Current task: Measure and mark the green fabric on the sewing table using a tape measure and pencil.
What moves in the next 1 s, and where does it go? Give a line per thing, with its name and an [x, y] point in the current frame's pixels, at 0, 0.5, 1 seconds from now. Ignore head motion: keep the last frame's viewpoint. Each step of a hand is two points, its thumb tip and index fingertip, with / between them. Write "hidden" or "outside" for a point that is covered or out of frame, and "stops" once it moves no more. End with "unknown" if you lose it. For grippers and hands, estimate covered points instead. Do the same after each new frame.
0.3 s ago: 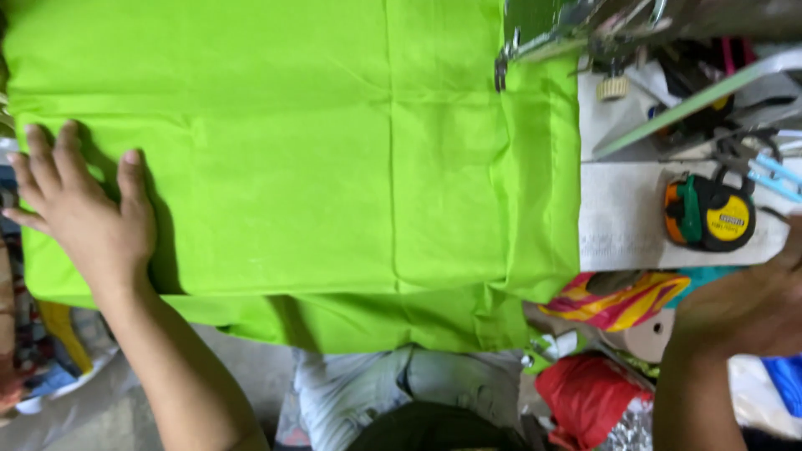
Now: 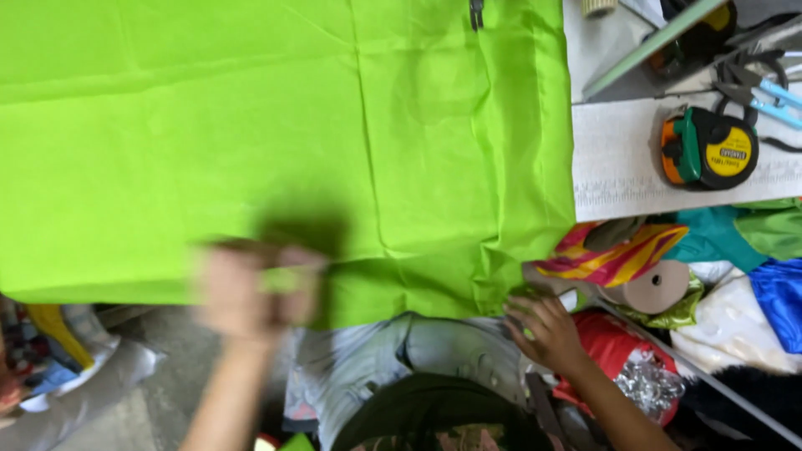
bright green fabric: [282, 150] [286, 187] [295, 234]
left hand: [282, 253]/[276, 260] [488, 343]/[487, 336] [80, 122]/outside
right hand: [506, 323]/[506, 310] [510, 337]/[506, 333] outside

